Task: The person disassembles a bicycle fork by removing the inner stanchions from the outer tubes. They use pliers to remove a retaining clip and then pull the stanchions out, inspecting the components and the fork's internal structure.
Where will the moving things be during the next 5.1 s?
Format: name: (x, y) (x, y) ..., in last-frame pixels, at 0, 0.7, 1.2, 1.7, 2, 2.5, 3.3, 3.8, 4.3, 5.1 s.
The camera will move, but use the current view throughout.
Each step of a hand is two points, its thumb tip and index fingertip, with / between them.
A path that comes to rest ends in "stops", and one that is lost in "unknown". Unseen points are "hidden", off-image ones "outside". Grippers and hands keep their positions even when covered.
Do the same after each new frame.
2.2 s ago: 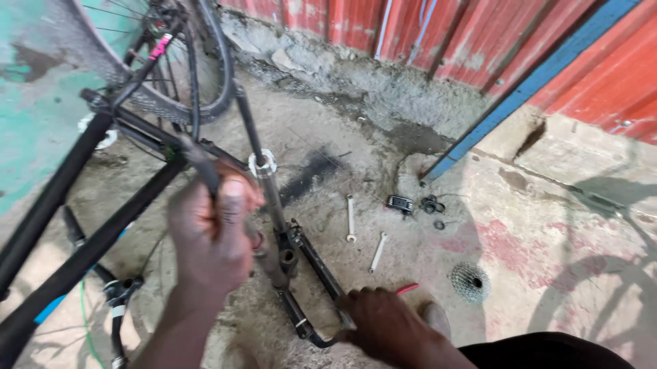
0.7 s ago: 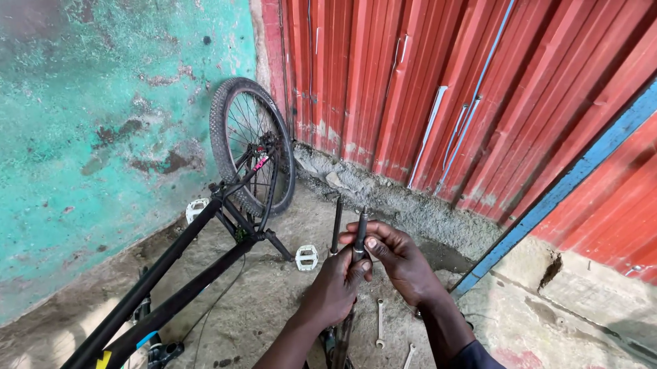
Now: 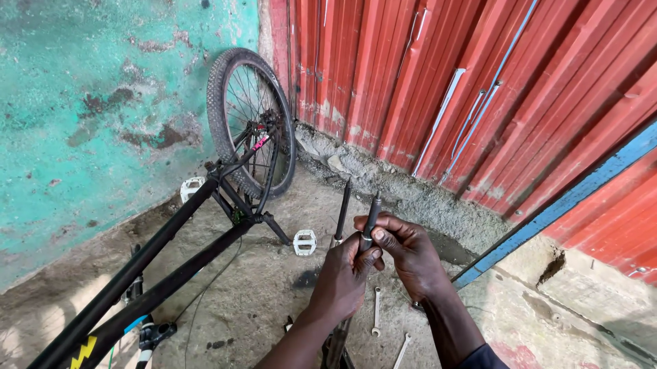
fork upper assembly with silver stanchions: (347, 287) (342, 284) (343, 289) (337, 289) (334, 290) (313, 294) (343, 299) (355, 289) (338, 304) (355, 272)
left hand: (376, 253)/(379, 257) (367, 241)/(378, 237) (357, 242)/(366, 228) (360, 250)/(367, 251) (353, 251)/(363, 250) (310, 227)/(324, 229) (352, 240)/(359, 229) (340, 233)/(330, 204) (348, 247)/(359, 228) (348, 222)/(359, 233)
right hand: (372, 233)/(358, 225) (392, 220)/(368, 200) (375, 217)/(336, 236) (362, 226)/(329, 230) (366, 229)/(345, 219) (362, 250)/(349, 245) (345, 287)/(345, 248) (369, 268)/(357, 271) (338, 303)/(325, 308) (410, 264)/(412, 270)

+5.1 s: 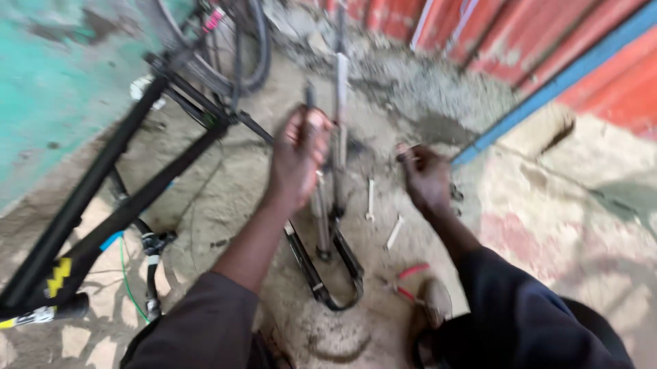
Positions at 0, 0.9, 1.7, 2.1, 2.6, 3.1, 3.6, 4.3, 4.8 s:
fork upper assembly with silver stanchions: (328, 174) (278, 140) (219, 176) (268, 227) (231, 172) (241, 200) (231, 187) (304, 170) (318, 160)
black fork lower legs: (326, 264) (322, 261) (332, 158) (299, 171) (251, 194) (325, 174) (354, 258) (352, 289) (352, 289)
left hand: (313, 114)/(328, 126) (194, 92)/(207, 91) (253, 147)/(235, 150) (287, 131)/(269, 143) (281, 130)/(264, 146) (169, 122)/(206, 131) (200, 134)/(217, 155) (236, 166)/(244, 156) (230, 255)/(228, 243)
right hand: (396, 157)/(399, 164) (344, 282)/(358, 269) (356, 191)/(360, 198) (399, 170)/(365, 178) (381, 210)/(339, 212) (353, 201)/(357, 208) (370, 270)/(370, 284) (292, 189)/(295, 202) (303, 187)/(307, 199)

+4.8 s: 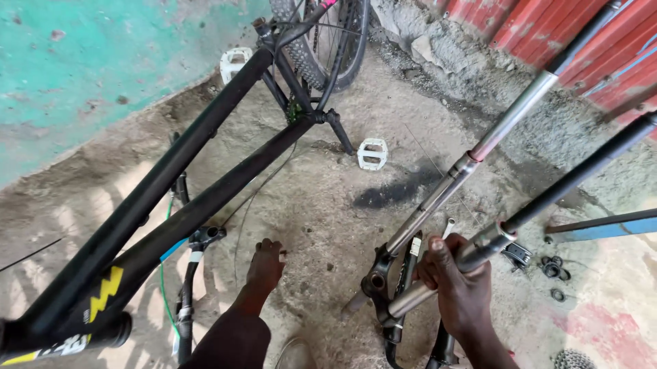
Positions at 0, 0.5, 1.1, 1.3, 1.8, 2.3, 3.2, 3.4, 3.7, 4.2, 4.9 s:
fork upper assembly with silver stanchions: (467, 215) (519, 220) outside outside outside (519, 323) outside outside outside outside (456, 323)
small beige cylindrical bumper: (281, 255) (308, 271) outside (424, 352) hidden hidden hidden hidden hidden hidden outside
left hand: (278, 262)/(280, 247) (296, 280)/(295, 274) outside (429, 354)/(432, 341) (463, 363)/outside outside/(451, 367) (451, 364)/outside outside outside outside (438, 339)/(430, 345)
right hand: (434, 247)/(434, 265) (449, 288)/(445, 287) outside outside outside (532, 368)/outside outside outside outside outside/(498, 359) outside

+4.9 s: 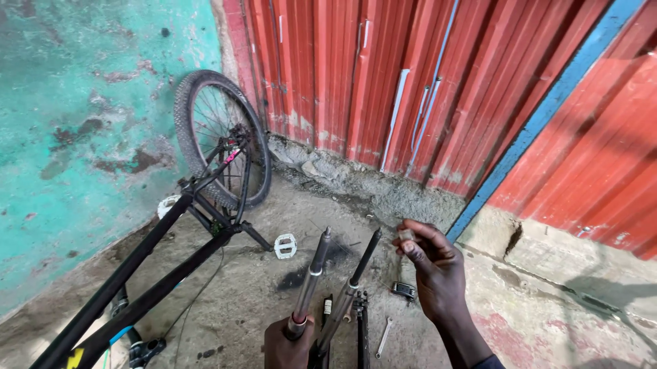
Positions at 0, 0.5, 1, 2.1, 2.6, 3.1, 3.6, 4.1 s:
fork upper assembly with silver stanchions: (320, 307) (329, 318) (324, 317) (342, 323) (341, 308) (336, 302) (336, 279) (323, 276)
small beige cylindrical bumper: (406, 236) (387, 249) (385, 254) (324, 251) (322, 245) (341, 254) hidden hidden
left hand: (311, 320)/(311, 330) (314, 335)/(315, 338) (315, 316)/(300, 307) (319, 272)/(331, 273) (314, 269)/(326, 261) (326, 279)/(336, 278) (329, 288)/(330, 284) (319, 291)/(318, 273)
right hand: (403, 248)/(406, 225) (380, 260)/(379, 243) (375, 265)/(381, 254) (319, 262)/(314, 249) (319, 256)/(310, 243) (356, 240)/(325, 241) (320, 253)/(307, 266) (296, 258)/(288, 270)

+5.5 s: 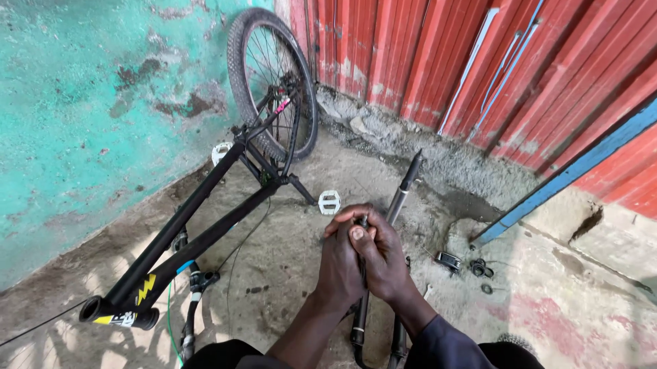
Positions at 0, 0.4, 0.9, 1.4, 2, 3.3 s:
fork upper assembly with silver stanchions: (380, 241) (380, 250) (364, 261) (367, 271) (366, 275) (372, 283)
left hand: (377, 237)/(370, 231) (360, 243)/(356, 237) (365, 246)/(364, 240) (358, 253)/(364, 245) (370, 246)/(374, 242) (365, 235)/(370, 231)
right hand: (356, 228)/(337, 222) (341, 242)/(325, 232) (383, 234)/(366, 211) (377, 224)/(369, 212) (369, 223)/(361, 220) (378, 217)/(368, 214)

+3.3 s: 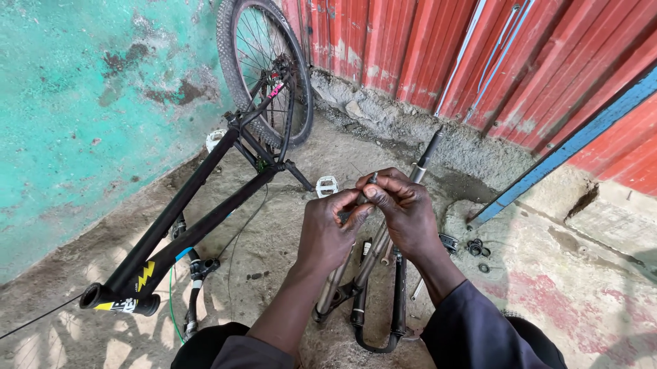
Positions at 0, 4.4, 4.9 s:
fork upper assembly with silver stanchions: (361, 256) (331, 208) (324, 222)
small beige cylindrical bumper: (370, 184) (251, 153) (232, 165)
left hand: (354, 210)/(359, 206) (285, 144)/(277, 158) (265, 157)/(257, 169)

